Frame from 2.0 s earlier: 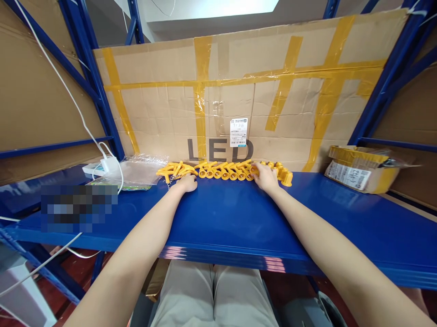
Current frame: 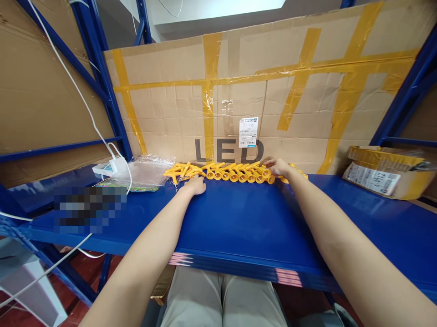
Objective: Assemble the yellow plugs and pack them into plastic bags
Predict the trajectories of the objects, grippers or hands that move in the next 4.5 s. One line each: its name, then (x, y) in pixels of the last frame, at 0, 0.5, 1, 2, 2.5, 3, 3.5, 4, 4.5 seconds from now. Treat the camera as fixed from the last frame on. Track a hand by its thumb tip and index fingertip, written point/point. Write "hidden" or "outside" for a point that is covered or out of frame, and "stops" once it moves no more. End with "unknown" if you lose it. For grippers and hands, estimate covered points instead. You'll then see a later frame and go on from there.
yellow plastic sleeve: (269, 164) (272, 157) (267, 162) (253, 185) (253, 185) (249, 184) (243, 184) stops
yellow T-handle corkscrew: hidden hidden hidden hidden (189, 169) (201, 164) (211, 165) (224, 174) (225, 182)
left hand: (205, 183)/(205, 179) (202, 180)/(202, 176) (191, 178)/(192, 173) (198, 180)/(197, 179) (193, 174)/(196, 171) (216, 165)/(213, 164) (223, 167)/(223, 165) (232, 169)/(232, 171) (227, 189)/(230, 173)
right hand: (262, 173)/(263, 167) (271, 157)/(272, 155) (262, 162)/(263, 159) (251, 189)/(255, 187) (250, 190)/(257, 189) (253, 189)/(248, 182) (245, 190)/(241, 183) stops

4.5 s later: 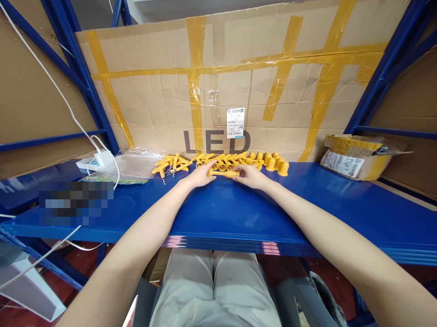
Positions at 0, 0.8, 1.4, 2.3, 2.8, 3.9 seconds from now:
left hand: (216, 178)/(219, 163) (216, 177)/(217, 172) stops
right hand: (233, 178)/(231, 173) (236, 162)/(240, 177) (235, 178)/(237, 174) (236, 167)/(237, 178) stops

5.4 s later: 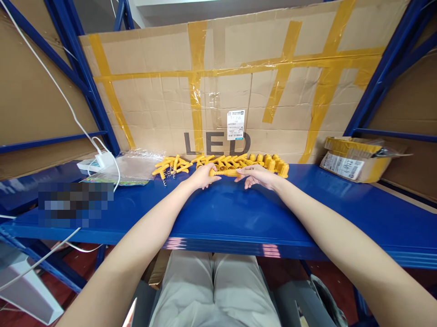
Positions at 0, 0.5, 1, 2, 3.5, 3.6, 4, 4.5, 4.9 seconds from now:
yellow plastic sleeve: (233, 173) (251, 153) (248, 156) (245, 162) hidden hidden hidden hidden hidden
yellow T-handle corkscrew: (214, 173) (232, 151) (238, 151) (239, 156) hidden hidden hidden hidden hidden
yellow plastic sleeve: hidden hidden hidden hidden (258, 157) (258, 156) (265, 145) (263, 153) (260, 163)
left hand: (220, 178)/(217, 172) (222, 174)/(220, 160) (220, 177)/(220, 174) (220, 178)/(220, 179) (220, 178)/(220, 179) (220, 178)/(220, 179) (219, 177)/(219, 179) (177, 166)/(177, 163) (183, 172)/(181, 171)
right hand: (235, 170)/(236, 175) (250, 152)/(256, 152) (246, 159)/(243, 153) (241, 162)/(241, 157) (256, 164)/(256, 164) (258, 163)/(257, 163) (266, 145)/(267, 143) (268, 147)/(263, 148) (256, 157)/(259, 156)

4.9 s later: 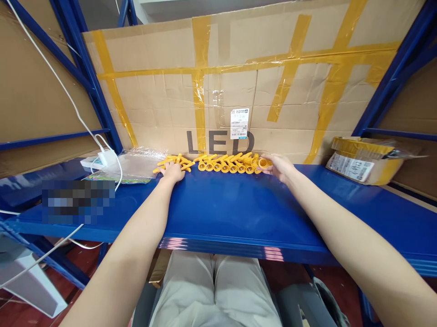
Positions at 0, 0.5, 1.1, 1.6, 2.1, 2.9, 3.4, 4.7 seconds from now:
yellow plastic sleeve: (264, 163) (250, 162) (247, 162) (243, 166) (236, 175) (233, 176) (233, 178) (237, 175)
yellow T-handle corkscrew: hidden (174, 164) (187, 150) (185, 145) (202, 152) (213, 154) (212, 155) (217, 168)
left hand: (185, 171)/(183, 170) (184, 170)/(184, 169) (188, 154)/(189, 156) (193, 148)/(194, 146) (205, 147)/(211, 148) (209, 147)/(219, 148) (207, 146)/(218, 148) (224, 163)/(223, 156)
right hand: (260, 156)/(263, 156) (248, 168)/(252, 161) (245, 168)/(247, 162) (241, 172)/(240, 166) (237, 181)/(233, 175) (233, 182)/(230, 177) (232, 184)/(230, 179) (234, 181)/(233, 178)

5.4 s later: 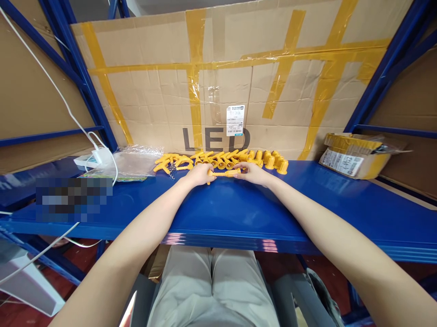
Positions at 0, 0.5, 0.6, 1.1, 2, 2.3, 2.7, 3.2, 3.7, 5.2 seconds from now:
yellow plastic sleeve: (233, 173) (233, 172) (233, 172) (233, 172) (233, 170) (232, 170) (232, 171) (232, 171) (232, 171) (239, 152)
yellow T-handle corkscrew: (212, 174) (212, 173) (212, 173) (212, 173) (213, 172) (212, 172) (211, 172) (211, 172) (211, 172) (221, 152)
left hand: (215, 179)/(213, 175) (216, 177)/(211, 174) (216, 178)/(212, 174) (216, 178)/(211, 174) (215, 179)/(214, 173) (213, 178)/(213, 173) (216, 178)/(213, 173) (220, 178)/(212, 173) (220, 178)/(212, 173) (218, 165)/(216, 155)
right hand: (233, 176)/(232, 169) (236, 171)/(237, 173) (235, 168)/(238, 173) (235, 171)/(240, 175) (235, 161)/(240, 176) (234, 165)/(237, 175) (234, 170)/(239, 175) (234, 168)/(239, 175) (234, 173)/(235, 172) (242, 150)/(241, 150)

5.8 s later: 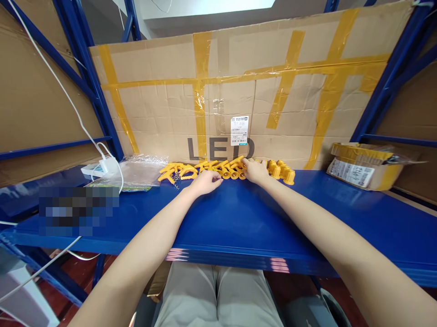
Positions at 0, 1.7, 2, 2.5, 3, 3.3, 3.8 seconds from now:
yellow plastic sleeve: hidden hidden (262, 163) (265, 152) (265, 181) (257, 181) (254, 181)
left hand: (221, 180)/(219, 184) (224, 184)/(223, 187) (224, 184)/(224, 187) (224, 184)/(224, 187) (206, 176)/(207, 177) (178, 179)/(176, 172) (172, 180)/(174, 175)

